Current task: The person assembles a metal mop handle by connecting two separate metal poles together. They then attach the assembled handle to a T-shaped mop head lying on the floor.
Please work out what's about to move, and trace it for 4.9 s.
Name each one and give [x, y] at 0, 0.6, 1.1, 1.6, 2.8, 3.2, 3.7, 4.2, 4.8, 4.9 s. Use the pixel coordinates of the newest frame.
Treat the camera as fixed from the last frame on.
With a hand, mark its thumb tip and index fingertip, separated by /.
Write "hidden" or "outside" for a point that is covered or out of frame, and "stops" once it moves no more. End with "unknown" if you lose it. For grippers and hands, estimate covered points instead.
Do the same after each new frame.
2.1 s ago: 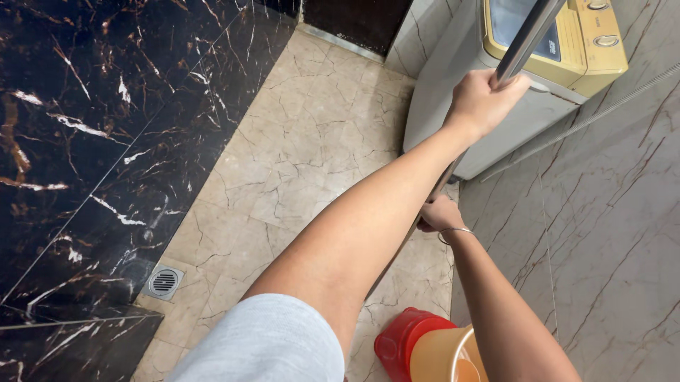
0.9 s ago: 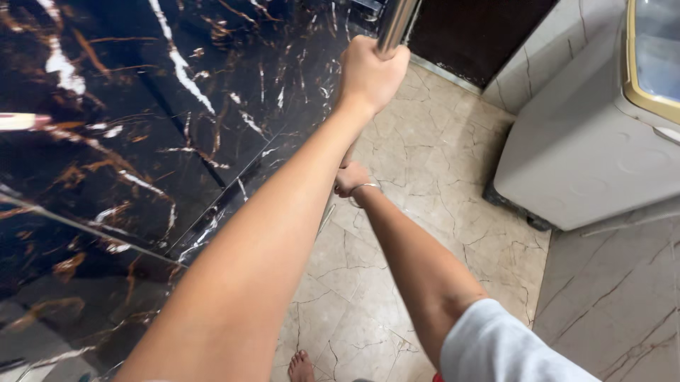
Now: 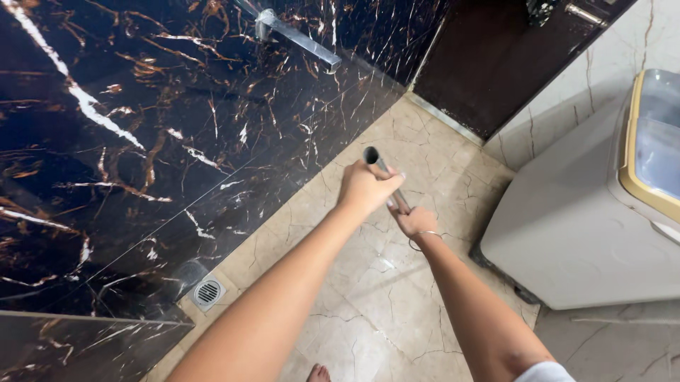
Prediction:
metal floor squeegee mop with long steel handle: [401, 202] [314, 173] [135, 172] [279, 177] [98, 170] [304, 138] [492, 82] [516, 19] outside outside
left hand: [403, 173]/[389, 181] [299, 135]/[275, 124] [68, 80]/[43, 77] [269, 101]/[266, 63] outside/[42, 18] outside/[334, 16] outside outside outside outside
right hand: [388, 203]/[400, 202] [314, 188]/[327, 187] [147, 184]/[174, 197] [278, 198]/[294, 216] [113, 191]/[138, 205] [294, 162]/[306, 170] [457, 106]/[467, 107] [485, 56]/[493, 54] [481, 21]/[486, 20] [482, 12]/[488, 12]

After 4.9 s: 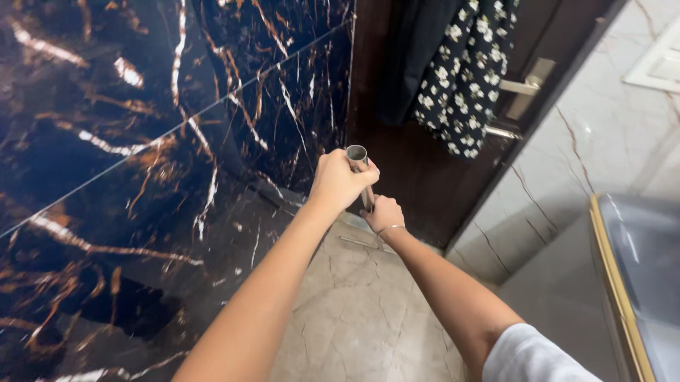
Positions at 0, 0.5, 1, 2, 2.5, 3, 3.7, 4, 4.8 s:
metal floor squeegee mop with long steel handle: [369, 198] [365, 169] [353, 164] [319, 204] [216, 368] outside [432, 263] [433, 276] outside
left hand: [374, 173]/[369, 175] [368, 145]/[367, 146] [354, 130]/[348, 132] [308, 166]/[302, 171] [158, 371]/[147, 375] [149, 368]/[155, 377] [450, 262]/[445, 260] [444, 278]/[438, 271] outside
right hand: [361, 212]/[368, 209] [357, 185]/[363, 181] [347, 181]/[355, 183] [323, 221]/[332, 214] [236, 368]/[252, 346] outside [416, 268]/[428, 261] [412, 278]/[430, 275] outside

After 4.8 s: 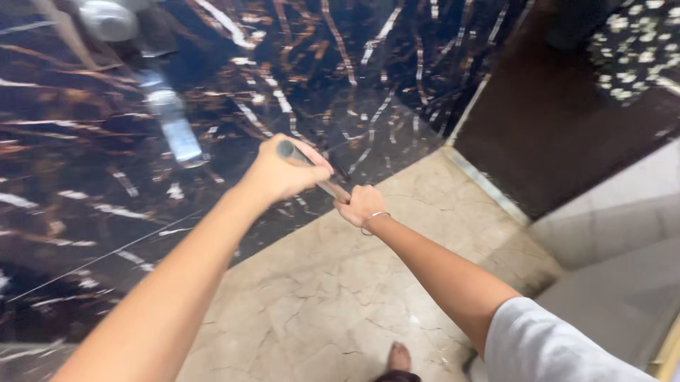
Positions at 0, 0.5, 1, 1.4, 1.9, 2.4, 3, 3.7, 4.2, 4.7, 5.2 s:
metal floor squeegee mop with long steel handle: [338, 192] [246, 176] [469, 161] [529, 205] [521, 215] [426, 249] [564, 199] [599, 145] [621, 109] [637, 154] [561, 139]
left hand: [327, 170]/[324, 167] [220, 140]/[222, 140] [494, 132]/[482, 131] [567, 201]/[564, 196] [536, 208]/[536, 203] [411, 247]/[419, 238] [620, 154]/[611, 129] [656, 95]/[660, 84] outside outside [619, 63]/[599, 83]
right hand: [334, 200]/[354, 203] [254, 195]/[275, 195] [448, 181]/[456, 174] [522, 218]/[531, 220] [502, 223]/[516, 228] [417, 252]/[434, 255] [534, 207]/[543, 217] [570, 164]/[577, 168] [594, 136]/[598, 150] [606, 181]/[613, 190] [542, 155]/[542, 165]

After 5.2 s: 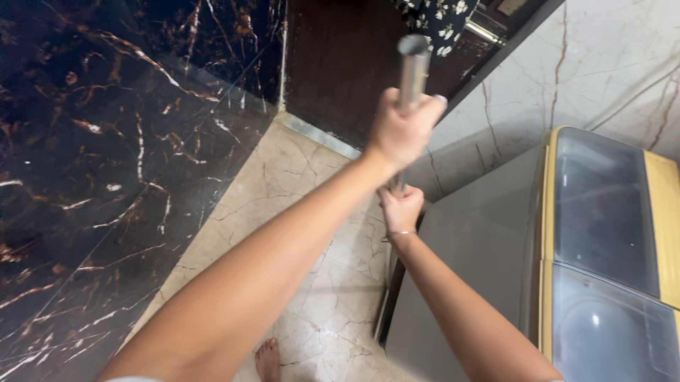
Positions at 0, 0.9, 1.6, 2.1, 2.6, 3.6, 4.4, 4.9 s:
metal floor squeegee mop with long steel handle: [397, 185] [377, 121] [430, 159] [345, 130] [373, 162] [391, 257] [185, 108] [415, 115]
left hand: [440, 95]/[424, 127] outside/[419, 16] [489, 97]/[460, 116] [377, 38]/[362, 41] [469, 65]/[439, 75] [454, 187]/[430, 221] outside/[146, 14] [470, 43]/[453, 65]
right hand: [381, 183]/[385, 197] [353, 128]/[352, 147] [405, 166]/[419, 177] [332, 141]/[343, 151] [349, 162]/[355, 167] [387, 232]/[394, 243] [193, 119]/[211, 139] [392, 116]/[399, 122]

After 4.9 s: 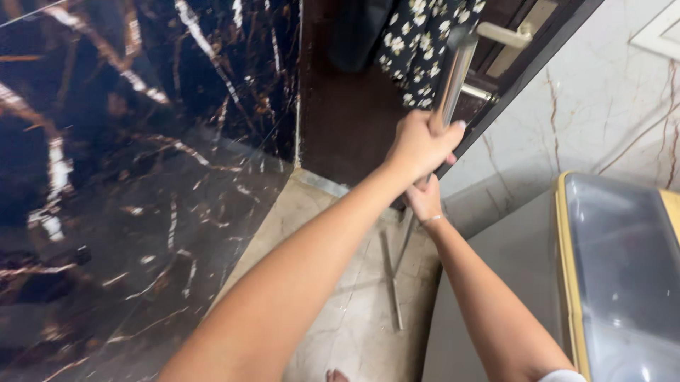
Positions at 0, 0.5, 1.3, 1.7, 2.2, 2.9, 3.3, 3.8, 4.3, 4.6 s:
metal floor squeegee mop with long steel handle: [423, 180] [399, 170] [153, 208] [266, 149] [264, 189] outside outside outside outside outside
left hand: [463, 124]/[451, 141] [415, 144]/[401, 142] [154, 167]/[150, 170] [256, 97]/[240, 106] [269, 190]/[251, 189] outside outside outside outside outside
right hand: [402, 178]/[408, 183] [384, 183]/[390, 188] [158, 229]/[170, 233] [260, 170]/[276, 166] [272, 206]/[273, 184] outside outside outside outside outside

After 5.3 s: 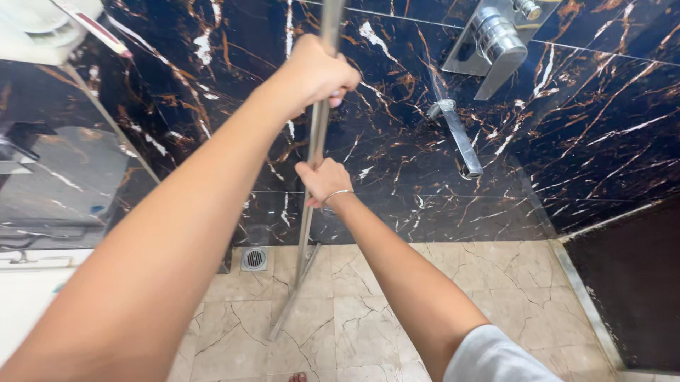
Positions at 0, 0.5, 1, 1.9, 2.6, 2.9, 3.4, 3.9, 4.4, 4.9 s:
metal floor squeegee mop with long steel handle: [316, 157] [498, 250] outside [274, 210] outside outside outside [289, 238] [234, 144] [340, 204]
left hand: [354, 80]/[343, 82] [640, 206]/[607, 204] outside [276, 157]/[273, 152] outside unknown
right hand: [303, 164]/[311, 180] [463, 248]/[464, 266] outside [274, 217]/[290, 225] outside outside outside [290, 241]/[298, 259] [234, 154]/[238, 173] [336, 216]/[351, 224]

